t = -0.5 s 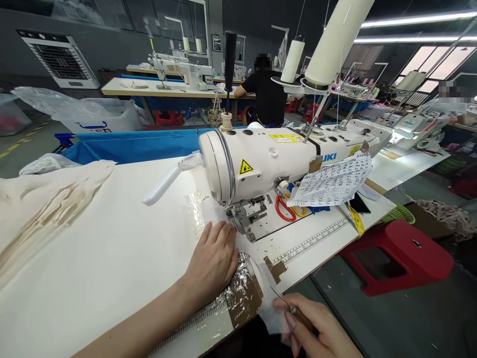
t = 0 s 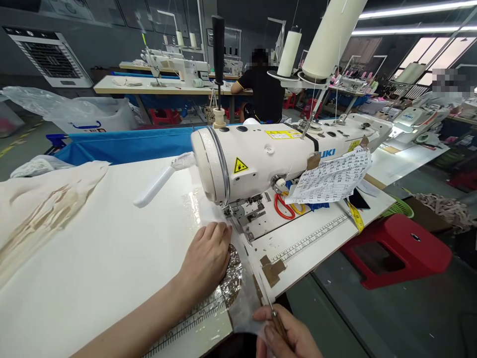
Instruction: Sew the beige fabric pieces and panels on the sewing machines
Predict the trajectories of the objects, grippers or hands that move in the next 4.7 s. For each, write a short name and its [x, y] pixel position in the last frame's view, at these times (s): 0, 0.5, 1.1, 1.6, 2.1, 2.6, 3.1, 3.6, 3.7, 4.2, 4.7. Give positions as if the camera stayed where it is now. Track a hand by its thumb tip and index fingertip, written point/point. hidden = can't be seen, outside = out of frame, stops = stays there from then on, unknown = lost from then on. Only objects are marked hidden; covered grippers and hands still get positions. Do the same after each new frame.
sheer beige fabric panel with trim: [244, 283] [242, 273] [241, 265] [244, 261] [231, 259] [237, 249] [231, 249] [231, 247] [231, 247] [238, 254] [246, 265]
wooden-handled awl: [287, 316] [279, 320] [272, 303] [266, 295] [246, 313] hidden hidden hidden hidden [257, 281] [283, 319]
left hand: [221, 244]/[230, 228] [226, 238]/[229, 221] [229, 248]/[235, 229] [228, 244]/[234, 226] [222, 223]/[226, 225] [227, 226]/[227, 225] [225, 224]/[224, 223] [225, 222]/[221, 225] [224, 223]/[221, 226] [222, 231]/[233, 229] [223, 238]/[234, 229]

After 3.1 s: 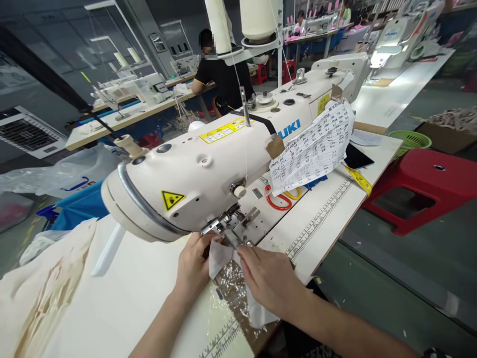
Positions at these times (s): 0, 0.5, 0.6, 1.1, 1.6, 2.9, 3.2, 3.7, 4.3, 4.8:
sheer beige fabric panel with trim: [233, 266] [232, 265] [232, 265] [239, 272] [249, 281] [259, 308] [254, 302] [246, 295] [236, 296] [222, 278]
wooden-handled awl: hidden hidden hidden [266, 294] [303, 330] [279, 284] [270, 278] [257, 268] [248, 273] [217, 330]
left hand: [218, 243]/[219, 240] [217, 241]/[216, 244] [216, 242]/[216, 245] [216, 253]/[227, 245] [219, 260]/[230, 243] [213, 257]/[229, 245] [212, 257]/[224, 241] [215, 259]/[226, 243] [219, 257]/[226, 239] [217, 239]/[220, 242]
right hand: [245, 261]/[238, 253] [245, 262]/[238, 254] [245, 262]/[239, 254] [273, 300]/[260, 296] [308, 334]/[288, 332] [272, 291]/[263, 290] [264, 281]/[255, 282] [253, 270]/[248, 276] [247, 276]/[237, 277] [231, 322]/[212, 314]

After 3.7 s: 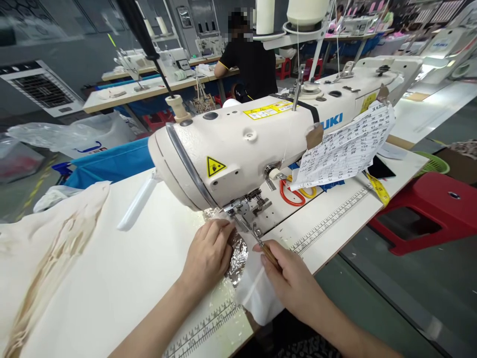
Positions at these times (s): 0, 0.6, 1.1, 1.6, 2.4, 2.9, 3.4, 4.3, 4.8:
sheer beige fabric panel with trim: [253, 276] [242, 276] [232, 257] [235, 253] [234, 251] [235, 252] [236, 251] [244, 278] [254, 279]
wooden-handled awl: [268, 254] [258, 256] [228, 300] hidden hidden hidden hidden [271, 286] [282, 285]
left hand: [225, 238]/[238, 226] [228, 238]/[237, 222] [228, 221]/[230, 224] [226, 220]/[228, 222] [226, 220]/[229, 222] [227, 221]/[229, 222] [230, 221]/[229, 219] [227, 235]/[241, 227] [232, 247]/[245, 224]
right hand: [264, 255]/[257, 260] [257, 259]/[246, 259] [242, 296]/[223, 286] [256, 245]/[249, 235] [255, 243]/[248, 232] [252, 244]/[246, 232] [253, 246]/[246, 232] [278, 287]/[265, 275] [293, 290]/[278, 286]

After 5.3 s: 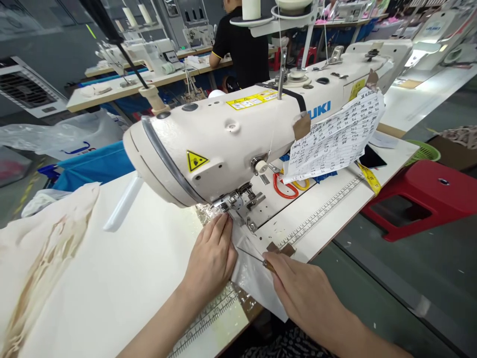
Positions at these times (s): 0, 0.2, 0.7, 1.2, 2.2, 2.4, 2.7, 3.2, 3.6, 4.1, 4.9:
sheer beige fabric panel with trim: [252, 268] [250, 265] [247, 261] [235, 243] [216, 220] [213, 219] [212, 219] [210, 217] [201, 207] [196, 204] [196, 192]
wooden-handled awl: [266, 265] [260, 260] [250, 255] [241, 244] [281, 248] [281, 248] [282, 248] [284, 249] [266, 267] [234, 233] [266, 237]
left hand: [231, 243]/[236, 217] [234, 248]/[238, 220] [234, 251]/[239, 227] [224, 237]/[230, 218] [238, 244]/[236, 225] [232, 245]/[236, 226] [235, 248]/[237, 226] [235, 248]/[237, 225] [229, 237]/[230, 217] [225, 235]/[231, 218] [190, 193]/[194, 187]
right hand: [279, 271]/[262, 258] [276, 268]/[256, 252] [265, 264]/[250, 253] [254, 252]/[244, 245] [280, 249]/[271, 250] [280, 249]/[273, 253] [280, 249]/[271, 248] [280, 251]/[271, 237] [257, 259]/[244, 257] [238, 247]/[231, 243] [266, 246]/[256, 229]

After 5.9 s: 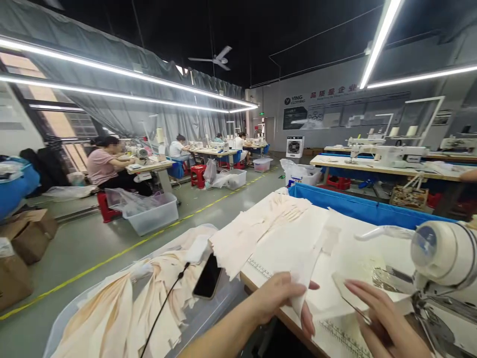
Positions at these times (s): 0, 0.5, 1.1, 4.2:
sheer beige fabric panel with trim: [313, 264] [305, 257] [338, 274] [363, 324]
wooden-handled awl: [361, 314] [345, 269] [348, 285] hidden
left hand: [306, 287]/[320, 289] [278, 261]/[284, 276] [333, 284]/[333, 286] unknown
right hand: [361, 318]/[347, 290] [343, 274]/[332, 271] [343, 284]/[341, 290] unknown

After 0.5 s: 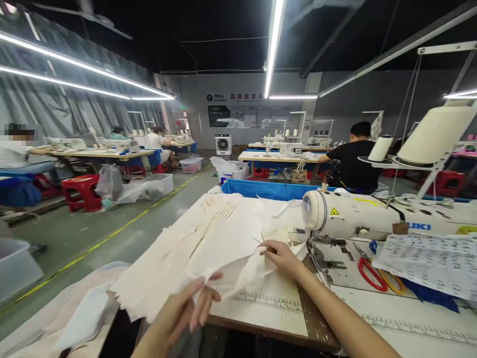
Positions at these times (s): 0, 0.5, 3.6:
sheer beige fabric panel with trim: [235, 254] [261, 257] [285, 280]
wooden-handled awl: [267, 247] [268, 263] [466, 355]
left hand: [204, 274]/[214, 287] [257, 269]/[259, 269] unknown
right hand: [266, 252]/[259, 253] [265, 264]/[264, 270] [471, 339]/[440, 327]

